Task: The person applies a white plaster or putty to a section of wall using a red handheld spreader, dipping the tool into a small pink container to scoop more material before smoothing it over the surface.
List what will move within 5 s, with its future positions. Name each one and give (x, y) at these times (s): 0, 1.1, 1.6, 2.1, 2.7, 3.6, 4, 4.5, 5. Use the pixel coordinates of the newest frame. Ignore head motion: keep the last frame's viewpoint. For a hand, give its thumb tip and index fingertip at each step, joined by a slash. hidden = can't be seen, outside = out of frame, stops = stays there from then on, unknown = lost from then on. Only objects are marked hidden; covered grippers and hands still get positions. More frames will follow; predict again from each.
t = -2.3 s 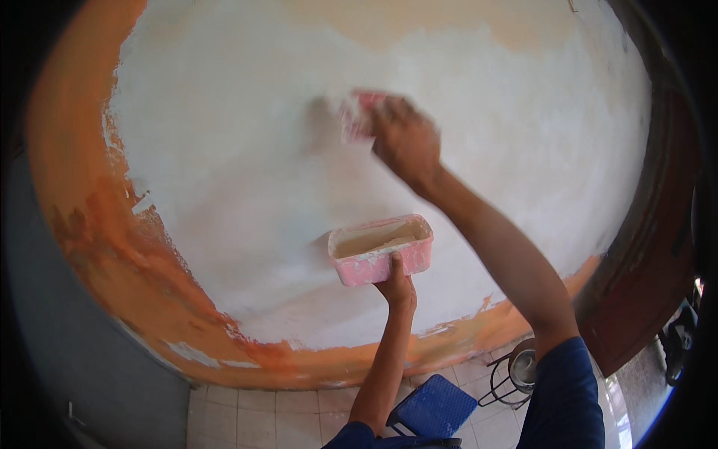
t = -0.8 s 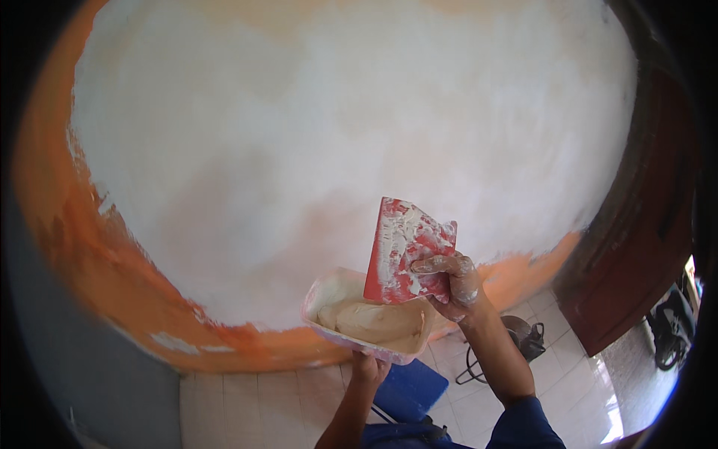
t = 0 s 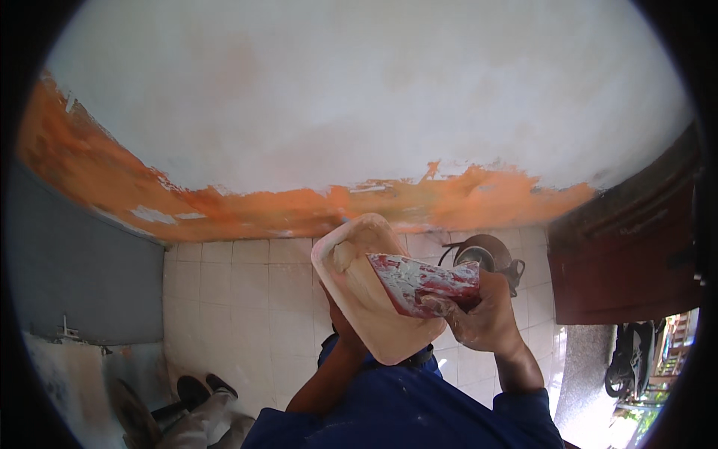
red plastic spreader: (424, 285) (370, 309) (382, 309) (380, 304) (380, 305) (374, 316) (361, 311) (361, 312) (365, 320)
pink putty container: (379, 290) (355, 296) (367, 300) (372, 299) (371, 300) (363, 302) (365, 306) stops
left hand: (353, 283)/(349, 252) (305, 288)/(337, 267) (308, 287)/(355, 269) (319, 283)/(361, 265) (317, 289)/(358, 271) (301, 294)/(339, 273) (315, 294)/(350, 277) (310, 294)/(351, 276) (311, 298)/(347, 280)
right hand: (438, 296)/(437, 278) (385, 339)/(386, 317) (386, 322)/(393, 306) (385, 319)/(391, 302) (393, 328)/(397, 305) (387, 341)/(391, 316) (369, 328)/(376, 314) (364, 326)/(368, 309) (371, 330)/(373, 314)

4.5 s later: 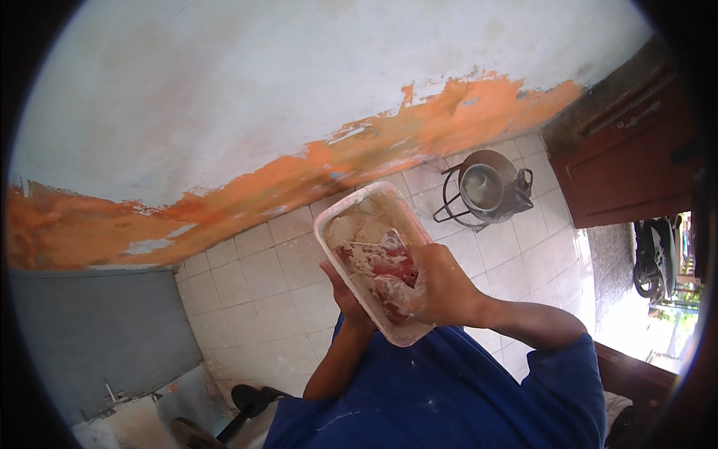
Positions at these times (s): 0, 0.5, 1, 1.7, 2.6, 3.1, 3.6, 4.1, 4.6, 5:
red plastic spreader: (379, 272) (386, 280) (397, 273) (417, 270) (474, 197) (448, 114) (440, 85) (626, 107) hidden hidden
pink putty container: (379, 263) (383, 265) (385, 263) (386, 264) (433, 227) (407, 166) (391, 154) (435, 173) hidden (31, 251)
left hand: (317, 267)/(357, 233) (320, 270)/(353, 238) (323, 262)/(358, 231) (326, 258)/(366, 231) (379, 229)/(414, 202) (439, 187)/(385, 163) (324, 178)/(368, 141) (321, 189)/(409, 142) unknown
right hand: (387, 287)/(386, 266) (396, 290)/(394, 270) (411, 277)/(402, 261) (429, 259)/(422, 251) (487, 191)/(470, 177) (469, 121)/(455, 112) (459, 89)/(444, 81) (635, 96)/(589, 57) unknown

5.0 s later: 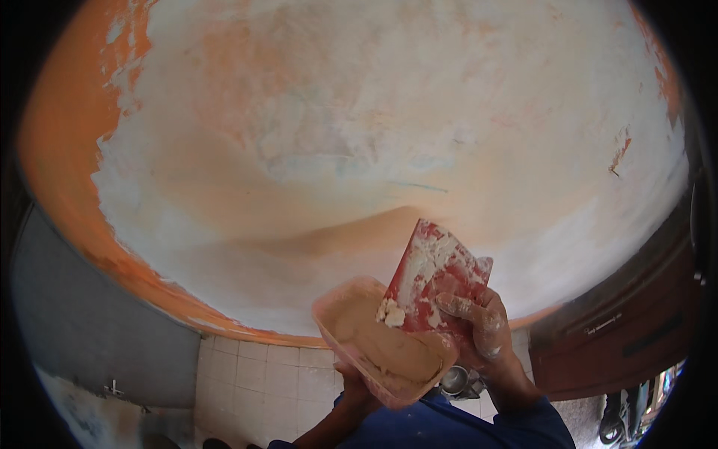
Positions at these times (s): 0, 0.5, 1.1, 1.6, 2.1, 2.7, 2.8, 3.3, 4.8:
red plastic spreader: (433, 281) (417, 251) (469, 126) (333, 121) (320, 192) (327, 136) (330, 137) (314, 138) (321, 138)
pink putty container: (384, 341) (350, 320) (354, 289) (353, 289) (349, 285) (352, 286) (351, 284) (348, 279) (347, 288)
left hand: (326, 362)/(379, 332) (368, 356)/(349, 331) (363, 320)/(346, 294) (370, 315)/(345, 287) (365, 309)/(343, 280) (364, 317)/(343, 289) (363, 313)/(344, 286) (359, 306)/(338, 276) (351, 320)/(341, 300)
right hand: (444, 300)/(436, 281) (430, 269)/(426, 249) (424, 160)/(449, 128) (352, 149)/(341, 106) (339, 221)/(329, 178) (345, 165)/(333, 125) (349, 162)/(334, 125) (336, 169)/(316, 118) (327, 157)/(314, 123)

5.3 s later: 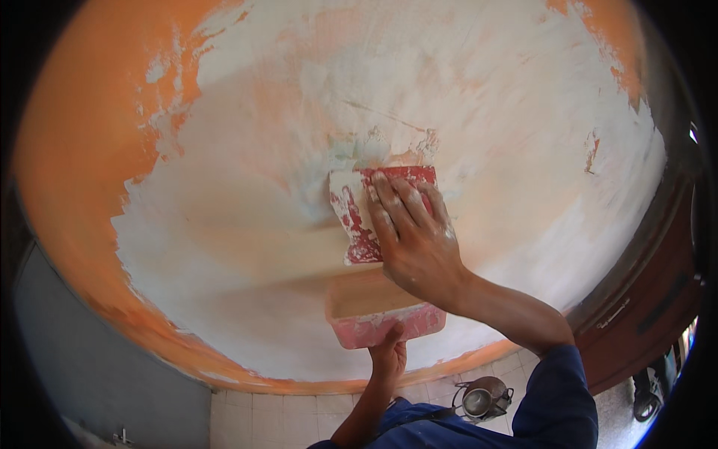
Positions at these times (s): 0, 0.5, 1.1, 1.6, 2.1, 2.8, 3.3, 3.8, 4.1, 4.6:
red plastic spreader: (380, 209) (382, 187) (380, 180) (412, 182) (393, 237) (403, 235) (380, 225) (378, 216) (382, 234) (401, 214)
pink putty container: (385, 306) (388, 316) (386, 312) (386, 310) (381, 314) (383, 313) (387, 315) (388, 318) (389, 322) (392, 324)
left hand: (397, 328)/(378, 309) (398, 336)/(379, 317) (398, 333)/(380, 315) (399, 334)/(380, 314) (399, 333)/(380, 315) (397, 333)/(382, 321) (403, 339)/(386, 322) (404, 344)/(389, 324) (408, 347)/(391, 321) (403, 361)/(390, 334)
right hand: (395, 239)/(378, 196) (381, 213)/(377, 179) (380, 214)/(373, 185) (412, 219)/(415, 191) (398, 265)/(392, 236) (412, 264)/(415, 235) (381, 247)/(382, 236) (392, 241)/(387, 223) (389, 258)/(385, 241) (417, 240)/(420, 222)

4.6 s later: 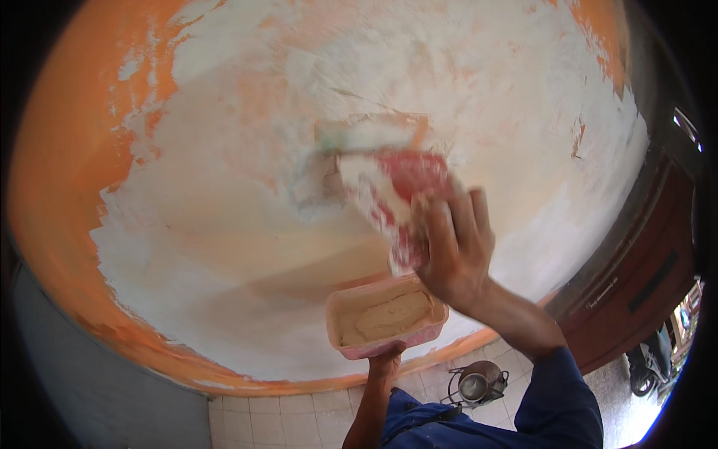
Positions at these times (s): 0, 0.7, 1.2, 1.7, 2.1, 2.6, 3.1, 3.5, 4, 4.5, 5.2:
red plastic spreader: (398, 204) (421, 239) (391, 227) (424, 272) (464, 215) (413, 255) (391, 237) (397, 201) (385, 280) (380, 242) (412, 228)
pink putty container: (387, 317) (381, 337) (370, 341) (382, 351) (383, 351) (384, 355) (391, 356) (385, 362) (379, 367) (381, 366) (386, 370)
left hand: (401, 353)/(386, 327) (394, 371)/(376, 350) (376, 365)/(369, 364) (392, 378)/(385, 372) (387, 383)/(380, 375) (382, 384)/(381, 382) (390, 384)/(388, 386) (393, 388)/(390, 388) (388, 388)/(380, 377) (383, 395)/(377, 384) (380, 400)/(373, 385)
right hand: (416, 230)/(419, 211) (424, 262)/(432, 237) (385, 254)/(383, 232) (435, 303)/(428, 278) (458, 246)/(458, 207) (408, 282)/(405, 254) (387, 264)/(382, 235) (399, 251)/(390, 213) (390, 304)/(384, 273) (384, 265)/(378, 237) (417, 243)/(417, 214)

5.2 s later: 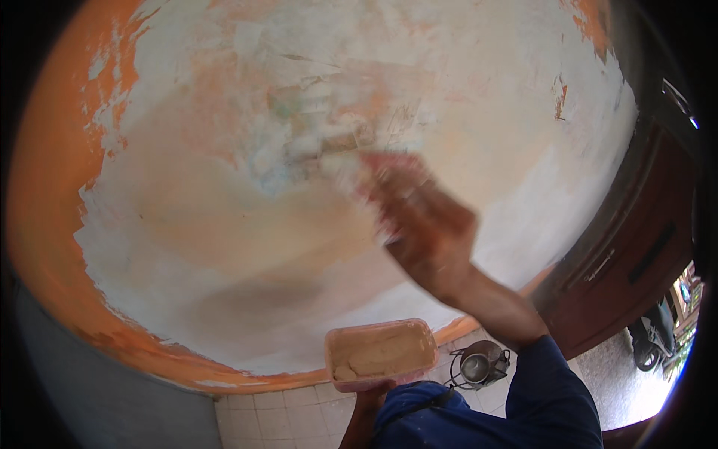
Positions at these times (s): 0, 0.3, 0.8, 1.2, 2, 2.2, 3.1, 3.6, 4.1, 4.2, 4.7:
red plastic spreader: (379, 191) (368, 156) (334, 142) (365, 191) (356, 183) (348, 235) (384, 176) (415, 237) (412, 285) (441, 280) (433, 326)
pink putty container: (380, 355) (382, 356) (380, 358) (368, 360) (363, 364) (360, 365) (358, 370) (361, 369) (365, 372) (366, 373) (377, 376)
left hand: (377, 386)/(369, 371) (390, 383)/(380, 363) (394, 387)/(379, 362) (383, 388)/(368, 364) (376, 393)/(357, 368) (374, 393)/(355, 368) (359, 392)/(352, 374) (373, 397)/(354, 372) unknown
right hand: (387, 207)/(381, 174) (361, 178)/(365, 157) (319, 177)/(327, 155) (370, 221)/(360, 187) (350, 215)/(347, 181) (351, 262)/(342, 230) (388, 219)/(381, 185) (407, 260)/(408, 231) (426, 297)/(414, 272) (452, 304)/(442, 276) (446, 331)/(440, 318)

